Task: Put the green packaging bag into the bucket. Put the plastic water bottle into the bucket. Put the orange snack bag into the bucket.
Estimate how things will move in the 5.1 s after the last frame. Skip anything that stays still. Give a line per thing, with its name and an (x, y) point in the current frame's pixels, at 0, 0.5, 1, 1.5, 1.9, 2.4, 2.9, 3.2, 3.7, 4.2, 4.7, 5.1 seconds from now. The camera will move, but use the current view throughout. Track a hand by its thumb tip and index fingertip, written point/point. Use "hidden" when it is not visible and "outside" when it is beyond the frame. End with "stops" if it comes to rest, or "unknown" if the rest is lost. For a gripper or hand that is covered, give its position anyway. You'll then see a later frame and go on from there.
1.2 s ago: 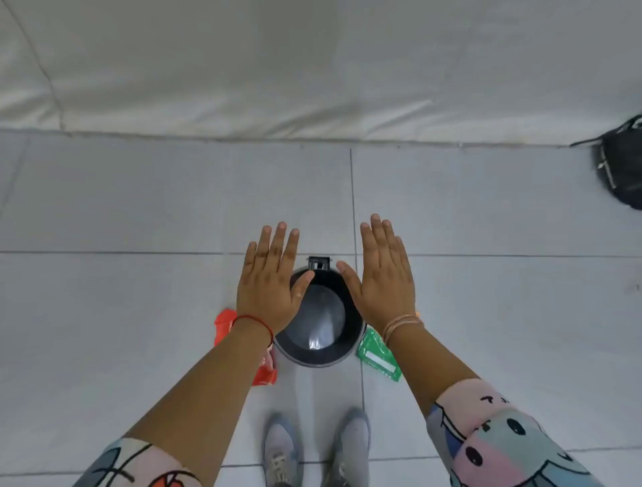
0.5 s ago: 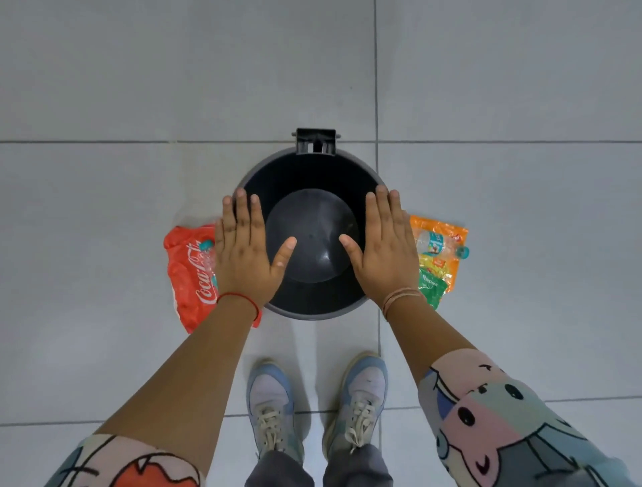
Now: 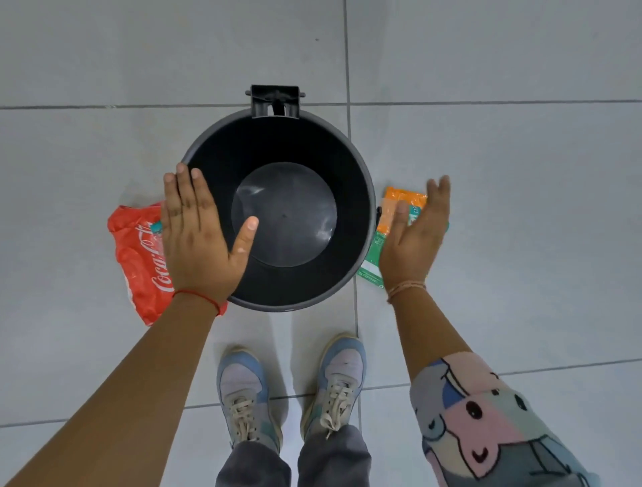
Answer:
green packaging bag: (373, 261) (373, 261) (401, 256) (271, 208) (275, 224) (287, 227) stops
clear water bottle with teal cap: (414, 212) (414, 212) (414, 212) (414, 212) (414, 212) (406, 209) (433, 175) (287, 189) (301, 221) (301, 221) (301, 221) hidden
orange snack bag: (398, 204) (398, 204) (398, 204) (398, 204) (398, 204) (398, 204) (398, 204) (398, 204) (398, 204) (406, 225) (412, 155) (291, 199)
left hand: (255, 212)/(194, 172) (250, 213)/(193, 172) (251, 212)/(198, 172) (203, 204)/(179, 166) (221, 191)/(188, 155) (214, 192)/(187, 153) (226, 193)/(195, 155) (238, 200)/(200, 163) (235, 200)/(201, 160) (225, 200)/(196, 159) (216, 198)/(197, 160) (213, 199)/(195, 161)
right hand: (406, 197)/(431, 178) (356, 258)/(380, 234) (378, 259)/(380, 262) (307, 253)/(298, 244) (295, 214)/(285, 206) (393, 219)/(426, 196) (402, 176)/(446, 175) (278, 203)/(301, 189) (419, 156)/(438, 144) (372, 248)/(392, 231) (372, 232)/(396, 176) (257, 243)/(267, 204)

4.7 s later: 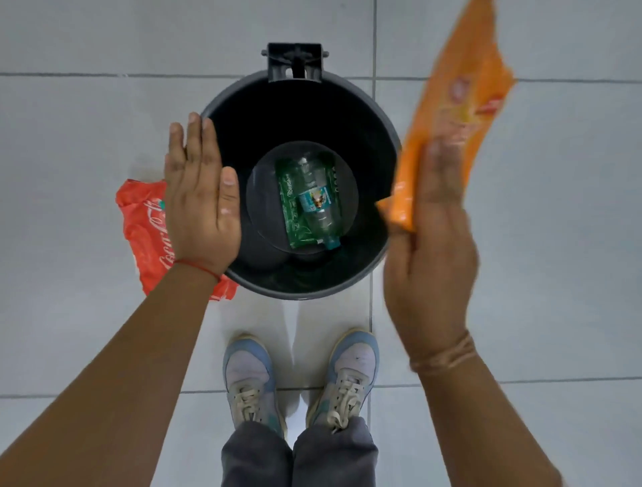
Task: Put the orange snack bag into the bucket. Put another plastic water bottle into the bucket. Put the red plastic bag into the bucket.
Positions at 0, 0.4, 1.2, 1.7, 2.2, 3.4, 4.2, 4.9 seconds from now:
orange snack bag: (453, 115) (305, 177) (307, 186) (307, 186) (307, 186) (307, 186) hidden hidden
clear water bottle with teal cap: hidden (142, 219) (142, 219) (171, 234) (238, 163) (256, 210) hidden hidden
red Coca-Cola plastic bag: (150, 236) (150, 236) (150, 236) (150, 236) (150, 236) (171, 237) (262, 158) (294, 181)
left hand: (222, 164)/(203, 122) (219, 164)/(201, 123) (158, 204)/(125, 190) (200, 251)/(181, 221) (295, 209)/(267, 135) (218, 265)/(191, 251) (321, 238)/(285, 203) (343, 216)/(311, 198)
right hand: (400, 207)/(433, 138) (268, 223)/(280, 181) (347, 160)/(388, 111) (349, 161)/(392, 108) (354, 160)/(389, 110) (346, 158)/(391, 107) (378, 150)/(384, 118) (363, 156)/(388, 113)

